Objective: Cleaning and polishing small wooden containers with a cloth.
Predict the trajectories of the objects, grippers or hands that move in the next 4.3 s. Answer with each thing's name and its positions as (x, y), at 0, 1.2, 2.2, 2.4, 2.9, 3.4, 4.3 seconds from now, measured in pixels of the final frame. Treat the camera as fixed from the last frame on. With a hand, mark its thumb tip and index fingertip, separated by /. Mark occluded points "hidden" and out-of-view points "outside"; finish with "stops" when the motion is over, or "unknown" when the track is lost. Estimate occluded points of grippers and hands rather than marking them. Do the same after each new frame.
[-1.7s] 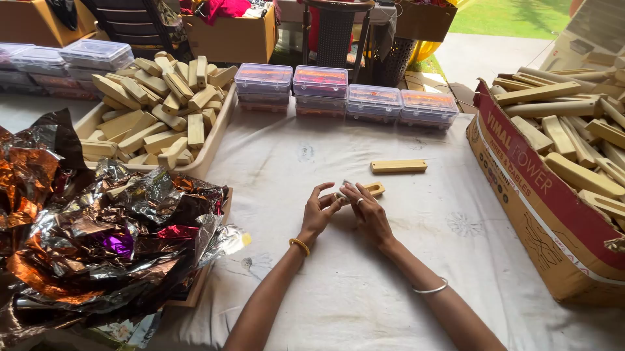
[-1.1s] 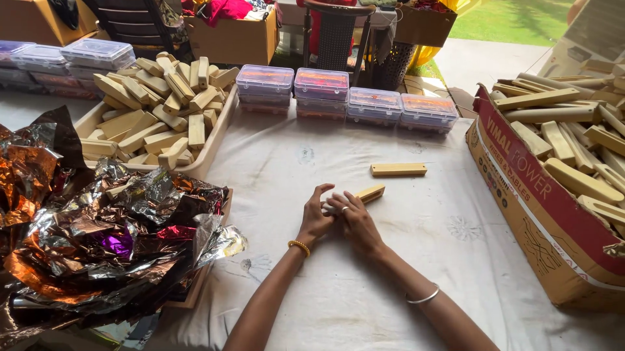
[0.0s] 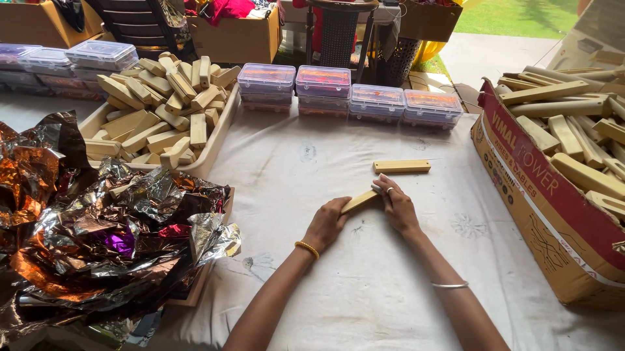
slotted wooden container: (359, 201) (365, 200) (372, 197) (368, 195) (387, 205) (389, 199) (388, 216)
small grey polishing cloth: (377, 188) (386, 190) (392, 186) (371, 203) (403, 202) (384, 213) (411, 204)
left hand: (347, 215)/(349, 197) (351, 207)/(354, 202) (360, 210)/(357, 225) (358, 208)/(354, 225) (366, 226)/(368, 233) (365, 223)/(366, 236) (366, 224)/(371, 239)
right hand: (382, 191)/(375, 181) (395, 182)/(381, 176) (397, 177)/(382, 171) (384, 186)/(367, 183) (420, 177)/(403, 174) (399, 181)/(386, 187) (417, 172)/(419, 184)

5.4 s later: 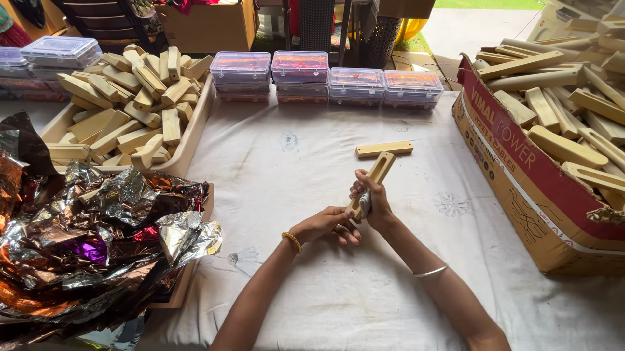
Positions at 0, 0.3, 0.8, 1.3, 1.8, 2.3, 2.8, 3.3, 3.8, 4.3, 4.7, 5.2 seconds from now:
slotted wooden container: (371, 184) (374, 199) (375, 193) (365, 181) (374, 194) (344, 183) (334, 210) (340, 205) (345, 202) (340, 200) (348, 200) (349, 209)
small grey polishing cloth: (364, 202) (396, 186) (378, 195) (356, 207) (388, 188) (363, 217) (344, 200) (353, 192) (364, 187) (357, 182) (367, 182) (362, 193)
left hand: (349, 209)/(357, 221) (352, 213)/(358, 227) (352, 213)/(358, 227) (347, 207)/(353, 220) (350, 208)/(355, 225) (328, 193)/(320, 165) (324, 202)/(318, 201) (343, 220)/(327, 224) (333, 217)/(328, 217) (324, 206)/(319, 208) (337, 207)/(333, 210) (346, 237)/(337, 235)
right hand: (357, 173)/(357, 173) (396, 154)/(398, 165) (372, 166)/(372, 166) (347, 179)/(347, 177) (389, 157)/(393, 164) (336, 194)/(339, 195) (339, 232)/(347, 211) (352, 201)/(349, 181) (371, 172)/(359, 183) (367, 171)/(359, 180) (371, 174)/(366, 178) (369, 178)/(365, 184)

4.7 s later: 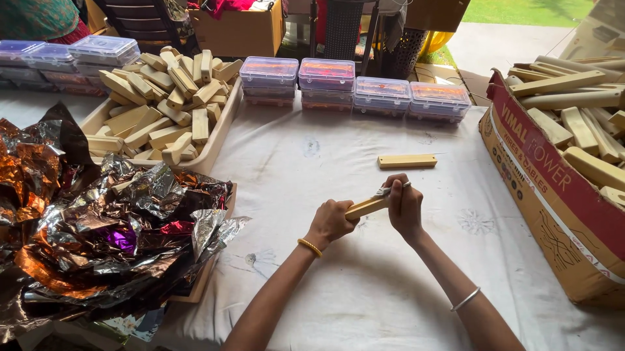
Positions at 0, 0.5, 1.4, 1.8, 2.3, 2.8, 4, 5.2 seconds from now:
slotted wooden container: (367, 207) (368, 215) (354, 202) (353, 201) (353, 202) (355, 201) stops
small grey polishing cloth: (388, 190) (382, 200) (367, 193) (368, 196) (360, 198) (381, 195) (360, 197) (375, 183)
left hand: (355, 213)/(351, 216) (363, 244)/(353, 241) (352, 213)/(345, 197) (350, 216)/(343, 198) (348, 214)/(343, 197) (349, 215)/(344, 198) (349, 211)/(344, 196) (348, 211)/(337, 181)
right hand: (393, 182)/(387, 186) (391, 186)/(385, 192) (367, 195)/(368, 192) (371, 202)/(365, 195) (365, 201)/(361, 198) (376, 194)/(380, 190) (356, 204)/(361, 196) (374, 194)/(375, 177)

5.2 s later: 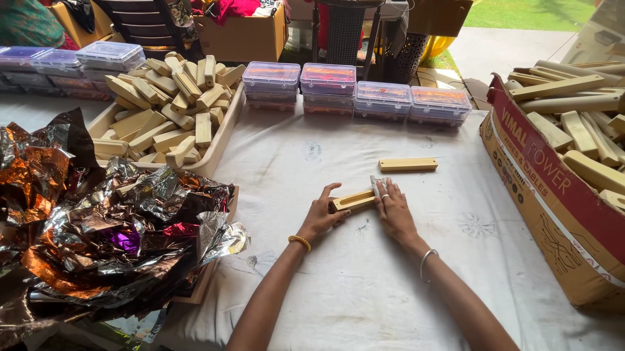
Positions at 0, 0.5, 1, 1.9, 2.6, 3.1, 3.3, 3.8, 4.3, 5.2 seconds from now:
slotted wooden container: (355, 200) (357, 200) (362, 201) (362, 201) (356, 197) (367, 188) (376, 192) (376, 198) (377, 191) (372, 182)
small grey polishing cloth: (377, 186) (375, 188) (346, 196) (367, 193) (363, 189) (394, 172) (397, 167) (391, 176) (392, 173) (352, 197)
left hand: (349, 214)/(339, 184) (346, 214)/(339, 183) (342, 210)/(337, 182) (351, 219)/(346, 182) (342, 201)/(347, 192) (351, 201)/(355, 197) (359, 203)/(365, 220) (361, 204)/(358, 220) (356, 200)/(360, 221) (357, 200)/(357, 223)
right hand: (375, 198)/(376, 181) (378, 196)/(377, 180) (351, 210)/(345, 190) (371, 199)/(366, 185) (370, 195)/(368, 182) (406, 176)/(390, 170) (407, 176)/(396, 173) (405, 176)/(391, 174) (406, 179)/(382, 172) (373, 194)/(358, 200)

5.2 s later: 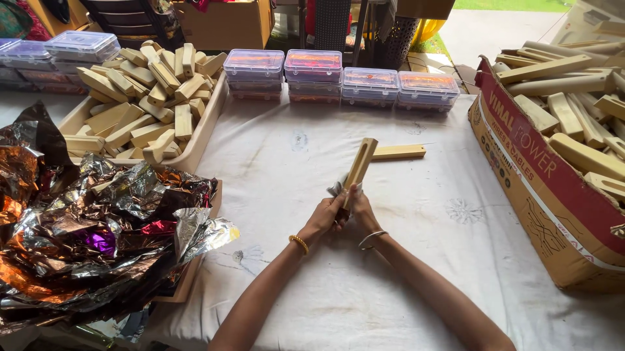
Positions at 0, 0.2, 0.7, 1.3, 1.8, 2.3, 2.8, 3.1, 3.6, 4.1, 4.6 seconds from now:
slotted wooden container: (357, 173) (364, 177) (368, 181) (372, 190) (377, 189) (371, 182) (371, 178) (378, 195) (359, 176) (343, 203) (337, 177)
small grey polishing cloth: (338, 188) (349, 185) (356, 196) (384, 181) (383, 181) (364, 194) (358, 201) (400, 177) (359, 191) (354, 210) (358, 178)
left hand: (343, 191)/(344, 214) (345, 195)/(347, 216) (350, 199)/(350, 225) (355, 201)/(352, 223) (354, 201)/(352, 221) (351, 201)/(353, 215) (353, 204)/(354, 217) (358, 209)/(357, 223) (349, 201)/(329, 179) (335, 205)/(330, 183) (330, 192)/(317, 193)
right hand: (358, 185)/(344, 191) (359, 179)/(349, 186) (370, 175)/(358, 180) (405, 168)/(382, 169) (398, 163)/(378, 170) (374, 175)/(357, 185) (370, 176)/(356, 186) (414, 159)/(399, 167) (354, 178)/(353, 187) (346, 194)/(345, 214) (371, 185)/(364, 155)

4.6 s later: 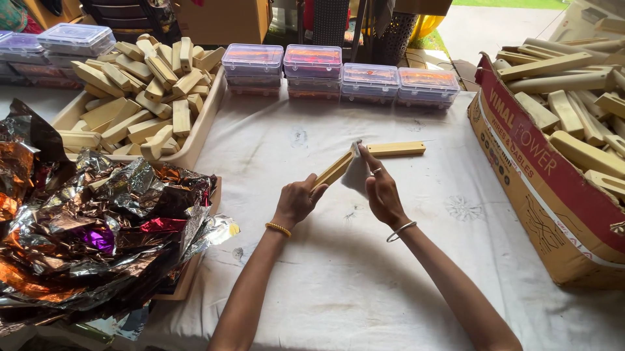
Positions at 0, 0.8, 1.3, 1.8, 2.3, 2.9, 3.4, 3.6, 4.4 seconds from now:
slotted wooden container: (335, 170) (344, 185) (345, 189) (339, 192) (342, 193) (343, 191) (344, 192) (350, 190) (352, 191)
small grey polishing cloth: (356, 171) (366, 174) (330, 195) (344, 186) (363, 187) (354, 186) (363, 184) (334, 195) (338, 195)
left hand: (327, 185)/(315, 186) (341, 198)/(321, 189) (328, 198)/(327, 189) (337, 204)/(329, 191) (338, 208)/(330, 191) (342, 205)/(332, 190) (340, 206)/(332, 191) (333, 205)/(332, 189) (339, 205)/(334, 189)
right hand: (370, 178)/(363, 148) (368, 163)/(364, 165) (330, 202)/(328, 192) (337, 195)/(344, 193) (348, 189)/(359, 186) (341, 193)/(351, 191) (346, 188)/(361, 184) (328, 208)/(333, 194) (340, 202)/(333, 191)

